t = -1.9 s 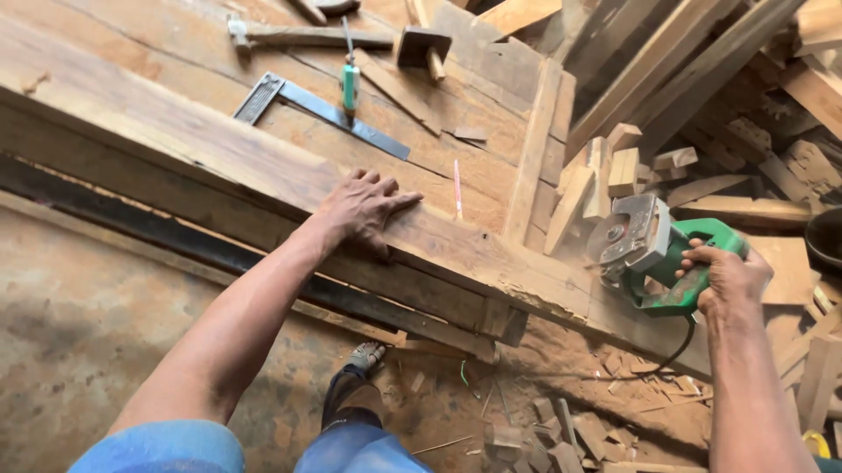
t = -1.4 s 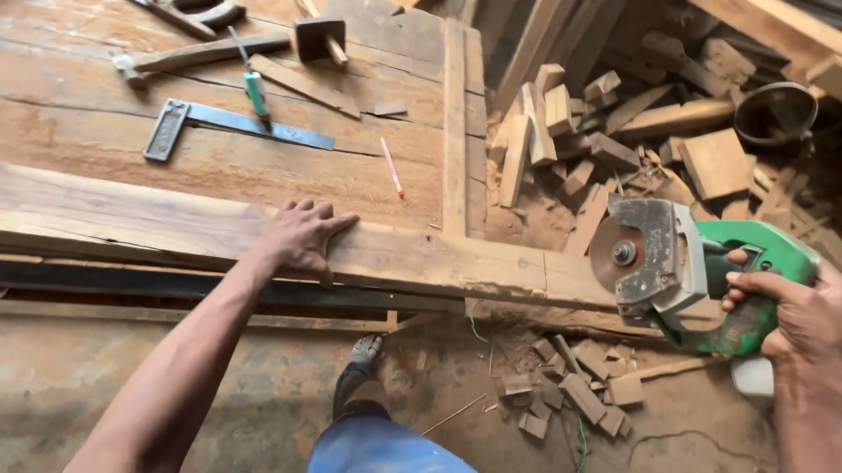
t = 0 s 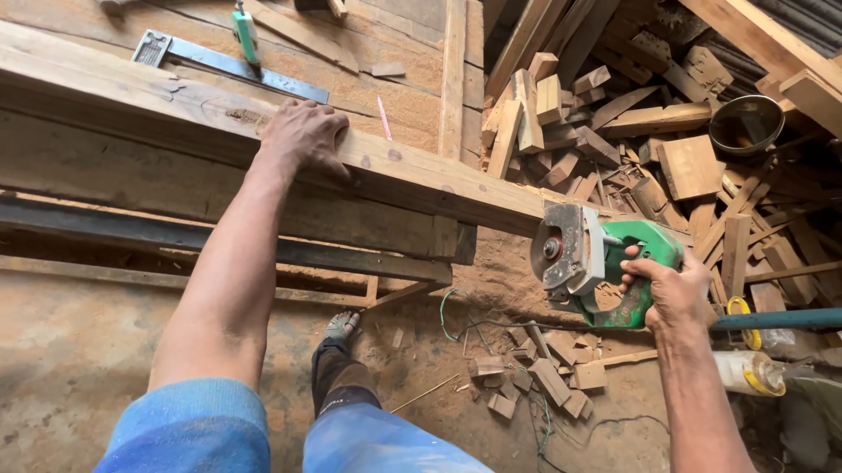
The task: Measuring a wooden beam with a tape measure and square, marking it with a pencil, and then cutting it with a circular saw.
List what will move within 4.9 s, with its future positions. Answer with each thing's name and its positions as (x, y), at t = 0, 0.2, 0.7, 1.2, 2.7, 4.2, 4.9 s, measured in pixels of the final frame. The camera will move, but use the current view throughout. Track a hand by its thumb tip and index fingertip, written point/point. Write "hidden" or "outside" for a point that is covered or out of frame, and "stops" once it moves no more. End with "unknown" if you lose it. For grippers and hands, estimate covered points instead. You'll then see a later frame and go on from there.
green circular saw: (605, 265) (604, 263) (599, 249) (590, 238) (599, 280) (602, 256) (597, 201)
long wooden beam: (289, 142) (289, 141) (283, 141) (267, 140) (334, 151) (286, 131) (268, 128)
left hand: (345, 186)/(334, 133) (347, 185)/(336, 132) (347, 184)/(335, 134) (345, 185)/(331, 140) (391, 150)/(354, 142) (394, 144)/(357, 131) (394, 146)/(358, 139)
right hand: (631, 259)/(642, 238) (628, 255)/(643, 236) (626, 239)/(640, 217) (620, 232)/(634, 210) (621, 279)/(637, 252) (621, 251)/(637, 231) (616, 193)/(631, 170)

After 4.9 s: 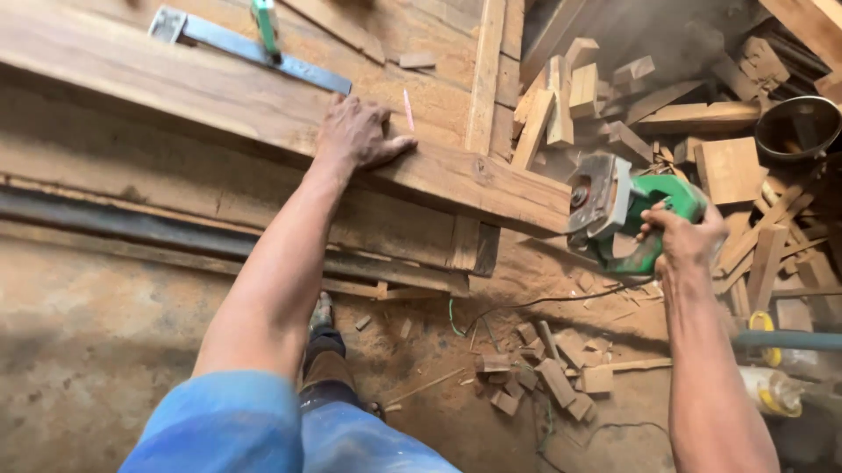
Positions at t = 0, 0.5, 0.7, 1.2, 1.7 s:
green circular saw: (631, 217) (692, 130) (683, 57) (460, 31) (474, 19)
long wooden beam: (289, 121) (268, 133) (245, 127) (178, 91) (199, 101)
left hand: (420, 146)/(382, 134) (407, 150)/(372, 138) (401, 150)/(370, 139) (397, 154)/(372, 140) (400, 145)/(373, 138)
right hand: (654, 211)/(673, 187) (733, 134)/(745, 124) (725, 54)/(732, 54) outside/(515, 3) (543, 9)/(520, 26)

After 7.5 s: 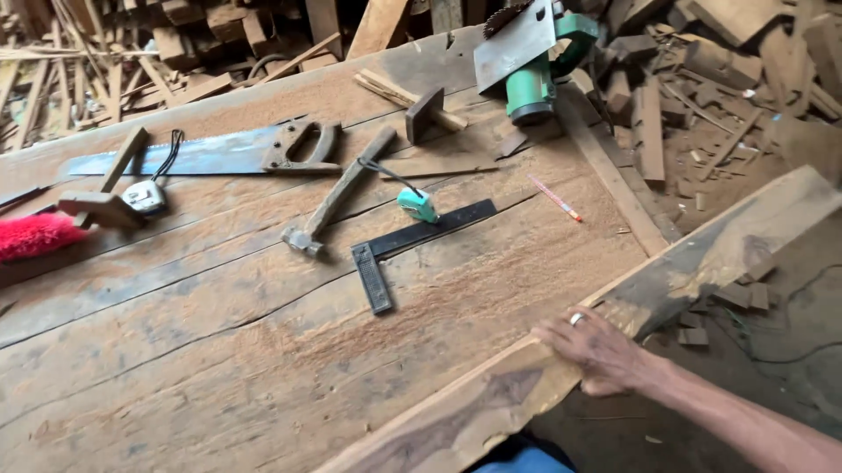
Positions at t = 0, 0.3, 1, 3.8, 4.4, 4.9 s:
long wooden beam: (539, 374) (515, 342) (628, 294) stops
green and white tape measure: (417, 205) (417, 205) (417, 205) (585, 314) (630, 258) (642, 258)
pink pencil with orange end: (556, 200) (556, 200) (603, 202) (652, 297) (725, 227) (724, 226)
right hand: (592, 367)/(540, 327) (692, 299)/(646, 260) (593, 217)/(605, 217) (600, 322)/(612, 311) (660, 264)/(678, 249) (677, 229)/(654, 233)

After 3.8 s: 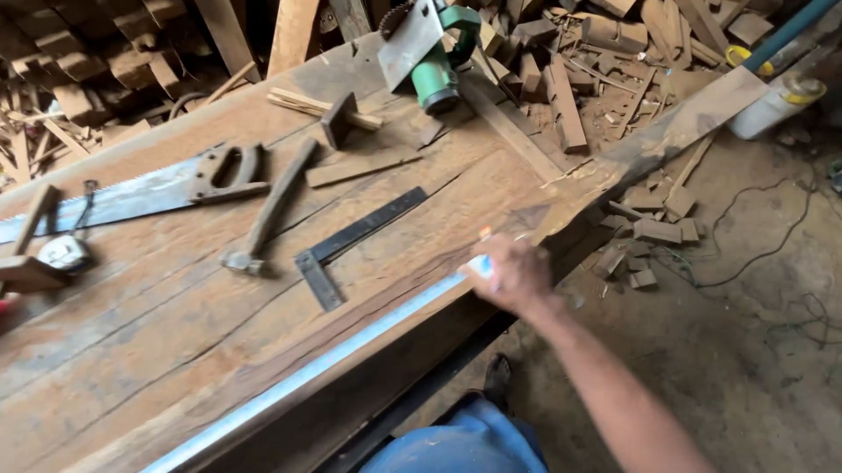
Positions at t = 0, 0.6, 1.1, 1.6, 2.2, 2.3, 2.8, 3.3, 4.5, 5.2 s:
green and white tape measure: (482, 268) (528, 205) (532, 202) (509, 216) (511, 206) (541, 198) (564, 191) (576, 187) stops
pink pencil with orange end: (487, 236) (556, 165) (545, 163) (546, 192) (552, 181) (578, 175) (591, 154) (544, 187) (546, 185) (538, 182)
left hand: (113, 468)/(98, 436) (545, 255)/(530, 242) (548, 253)/(535, 248) (478, 242)/(480, 211) (481, 266)/(472, 227) (510, 259)/(502, 217) (554, 247)/(548, 203) (557, 264)/(550, 220) stops
right hand: (466, 270)/(477, 258) (520, 209)/(534, 193) (519, 175)/(507, 182) (539, 206)/(516, 197) (539, 193)/(521, 185) (569, 190)/(548, 178) (565, 171)/(547, 162) (518, 211)/(510, 212) (513, 211)/(507, 211) (514, 219)/(509, 217)

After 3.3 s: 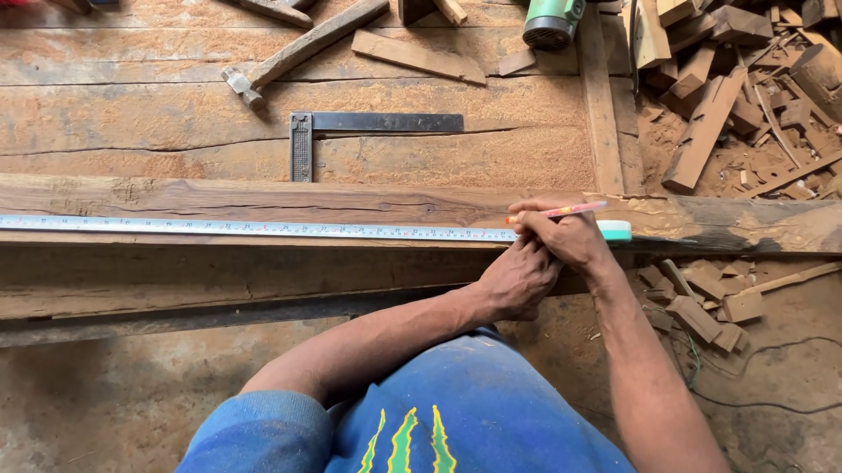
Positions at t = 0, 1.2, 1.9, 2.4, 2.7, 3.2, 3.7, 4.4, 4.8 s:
green and white tape measure: (609, 231) (611, 231) (610, 229) (611, 231) (619, 226) (559, 225) (440, 180) (199, 81) (143, 46)
pink pencil with orange end: (558, 212) (562, 210) (556, 202) (554, 203) (589, 212) (603, 242) (479, 190) (337, 129) (347, 115)
metal try square: (366, 122) (366, 122) (366, 122) (366, 122) (366, 122) (366, 122) (366, 122) (341, 134) (350, 125)
left hand: (531, 297)/(555, 249) (532, 294)/(553, 248) (530, 296)/(558, 244) (534, 291)/(557, 244) (538, 290)/(564, 239) (472, 218)/(479, 207) (134, 147)/(124, 152) (195, 112)/(194, 82) (279, 115)/(273, 119)
right hand: (524, 219)/(517, 215) (519, 216)/(514, 212) (515, 225)/(512, 220) (514, 227)/(512, 221) (543, 204)/(540, 195) (567, 240)/(569, 206) (446, 205)/(454, 167) (328, 141)/(328, 117) (349, 144)/(341, 106)

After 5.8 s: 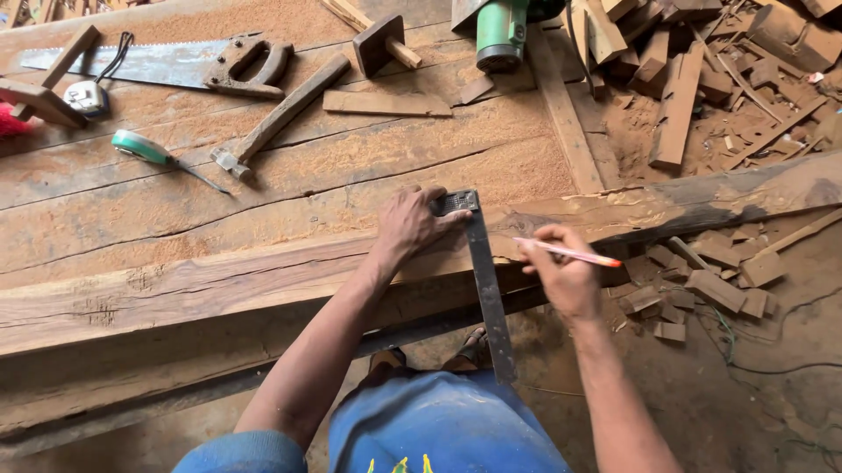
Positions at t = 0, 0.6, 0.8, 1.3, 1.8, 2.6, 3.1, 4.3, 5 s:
green circular saw: (503, 26) (503, 26) (503, 26) (503, 26) (503, 26) (503, 26) (503, 26) outside outside
long wooden beam: (421, 256) (421, 256) (421, 256) (421, 256) (421, 256) (421, 256) (536, 240) (425, 215) (507, 247)
pink pencil with orange end: (570, 252) (520, 235) (514, 235) (530, 300) (509, 177) (360, 157) stops
metal try square: (483, 263) (484, 265) (484, 266) (483, 263) (484, 262) (335, 128) stops
left hand: (465, 221)/(439, 197) (471, 225)/(441, 199) (473, 223)/(441, 200) (472, 223)/(440, 200) (476, 221)/(443, 200) (405, 251)/(385, 203) (496, 292)/(503, 213) (543, 213)/(564, 173) (521, 263)/(537, 191)
right hand: (531, 243)/(532, 237) (505, 232)/(504, 216) (502, 235)/(497, 220) (514, 302)/(507, 291) (504, 192)/(502, 203) (514, 198)/(523, 168) (676, 260)/(682, 247) outside outside

